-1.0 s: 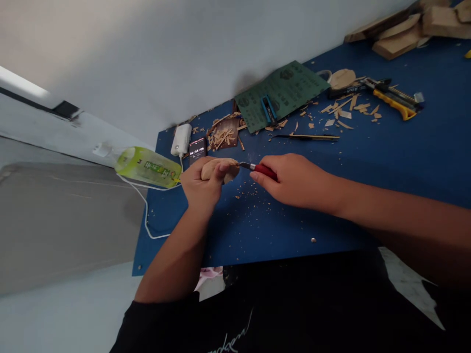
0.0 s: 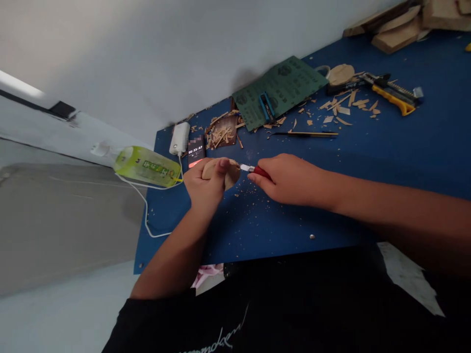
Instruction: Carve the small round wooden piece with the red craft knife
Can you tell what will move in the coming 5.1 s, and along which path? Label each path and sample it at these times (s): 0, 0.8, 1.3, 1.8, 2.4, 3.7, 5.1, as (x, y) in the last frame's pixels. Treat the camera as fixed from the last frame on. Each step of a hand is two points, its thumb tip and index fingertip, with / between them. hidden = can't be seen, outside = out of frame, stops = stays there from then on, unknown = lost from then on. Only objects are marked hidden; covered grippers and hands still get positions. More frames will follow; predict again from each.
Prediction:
small round wooden piece: (227, 173) (221, 170) (220, 172) (226, 172) (226, 174) (217, 180) (223, 172)
left hand: (225, 158)/(229, 165) (230, 165)/(229, 164) (220, 161)/(226, 164) (216, 155)/(225, 168) (223, 149)/(230, 167) (212, 166)/(219, 178) (214, 159)/(220, 172)
right hand: (251, 176)/(264, 182) (251, 174)/(264, 182) (247, 176)/(268, 183) (247, 175)/(268, 180) (249, 178)/(271, 180) (250, 184)/(267, 179) (252, 175)/(267, 172)

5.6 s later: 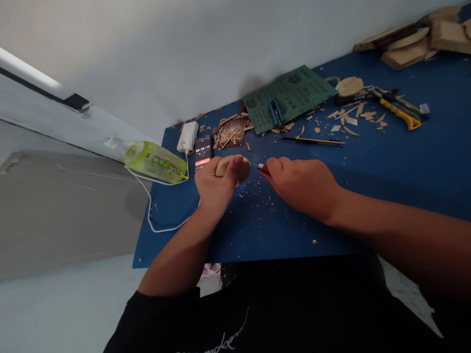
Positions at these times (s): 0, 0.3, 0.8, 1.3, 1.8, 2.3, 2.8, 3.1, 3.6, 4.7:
small round wooden piece: (232, 167) (230, 166) (228, 168) (230, 172) (233, 174) (231, 173) (232, 178) (232, 177) (232, 178) (223, 170)
red craft knife: (266, 171) (265, 172) (268, 173) (269, 175) (268, 181) (270, 180) (270, 180) (270, 179) (270, 179) (270, 172)
left hand: (241, 156)/(232, 175) (239, 158)/(234, 168) (236, 167)/(235, 167) (243, 168)/(236, 170) (247, 171)/(244, 173) (240, 163)/(238, 173) (236, 159)/(229, 177) (236, 157)/(232, 174) (236, 154)/(236, 172) (211, 159)/(225, 167)
right hand: (269, 172)/(278, 175) (266, 173)/(276, 176) (259, 178)/(270, 181) (260, 181)/(271, 185) (261, 185)/(270, 188) (258, 186)/(273, 193) (257, 188)/(273, 192) (258, 187)/(274, 191) (258, 187)/(276, 188) (262, 176)/(271, 181)

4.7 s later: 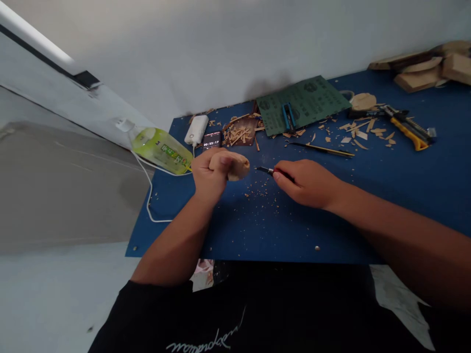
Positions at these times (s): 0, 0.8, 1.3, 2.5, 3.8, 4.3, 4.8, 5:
small round wooden piece: (235, 166) (234, 164) (232, 172) (242, 173) (239, 171) (243, 171) (242, 174) (243, 175)
left hand: (228, 154)/(236, 163) (220, 140)/(233, 157) (209, 166)/(231, 170) (258, 172)/(248, 173) (254, 162)/(245, 175) (249, 155)/(238, 174) (250, 152)/(248, 170) (251, 152)/(250, 169)
right hand: (273, 177)/(279, 183) (270, 172)/(270, 187) (267, 189)/(273, 195) (265, 182)/(280, 193) (264, 187)/(281, 194) (265, 184)/(283, 192) (266, 186)/(285, 192) (268, 187)/(285, 191)

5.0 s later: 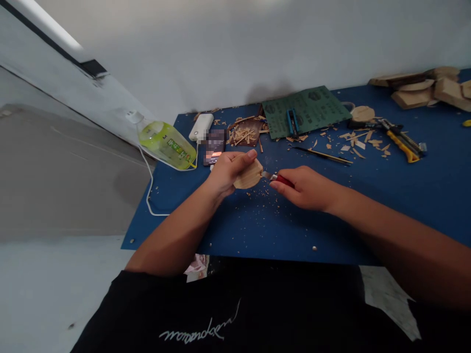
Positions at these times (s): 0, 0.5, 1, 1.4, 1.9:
small round wooden piece: (248, 174) (246, 176) (246, 180) (244, 181) (245, 184)
left hand: (258, 152)/(254, 169) (261, 155)/(253, 172) (264, 160)/(255, 177) (261, 161)/(254, 179) (263, 167)/(256, 180)
right hand: (271, 186)/(287, 192) (270, 189)/(283, 193) (273, 191)/(283, 188) (272, 189)/(277, 184) (281, 177)/(269, 179)

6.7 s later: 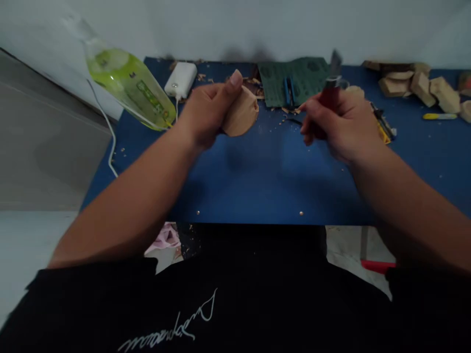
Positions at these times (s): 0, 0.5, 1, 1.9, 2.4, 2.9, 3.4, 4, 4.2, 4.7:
small round wooden piece: (239, 111) (246, 137) (255, 138) (255, 135) (253, 135) (263, 134) (266, 142) (249, 131) (247, 133) (245, 146)
red craft knife: (328, 98) (291, 124) (289, 127) (285, 135) (286, 133) (288, 133) (288, 129) (288, 126) (289, 130) (287, 147)
left hand: (239, 77)/(241, 108) (252, 143)/(250, 138) (253, 149)/(255, 131) (251, 142)/(256, 130) (251, 141)/(254, 122) (258, 150)/(258, 131) (259, 149)/(275, 136) (257, 129)/(247, 124) (256, 133)/(244, 125) (249, 144)/(247, 131)
right hand: (302, 108)/(301, 113) (285, 115)/(277, 130) (281, 116)/(275, 133) (270, 140)/(267, 136) (271, 137)/(267, 135) (272, 136)/(268, 134) (278, 138)/(266, 135) (281, 122)/(275, 133) (281, 125)/(282, 136) (275, 147)/(280, 150)

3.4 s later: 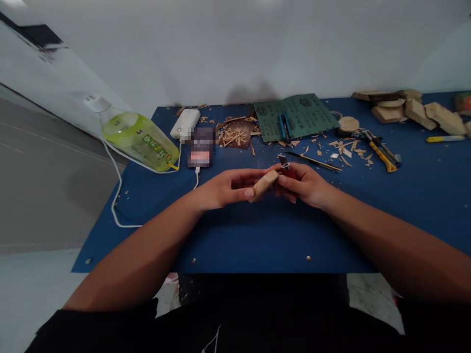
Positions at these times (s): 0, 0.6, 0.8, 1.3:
small round wooden piece: (264, 183) (248, 171) (246, 172) (245, 184)
red craft knife: (286, 170) (286, 164) (288, 167) (288, 183)
left hand: (256, 197)/(274, 175) (255, 172)/(245, 163) (254, 173)/(244, 163) (249, 182)/(246, 169)
right hand: (276, 180)/(265, 174) (278, 163)/(275, 170) (280, 164)/(282, 171) (275, 184)/(281, 184)

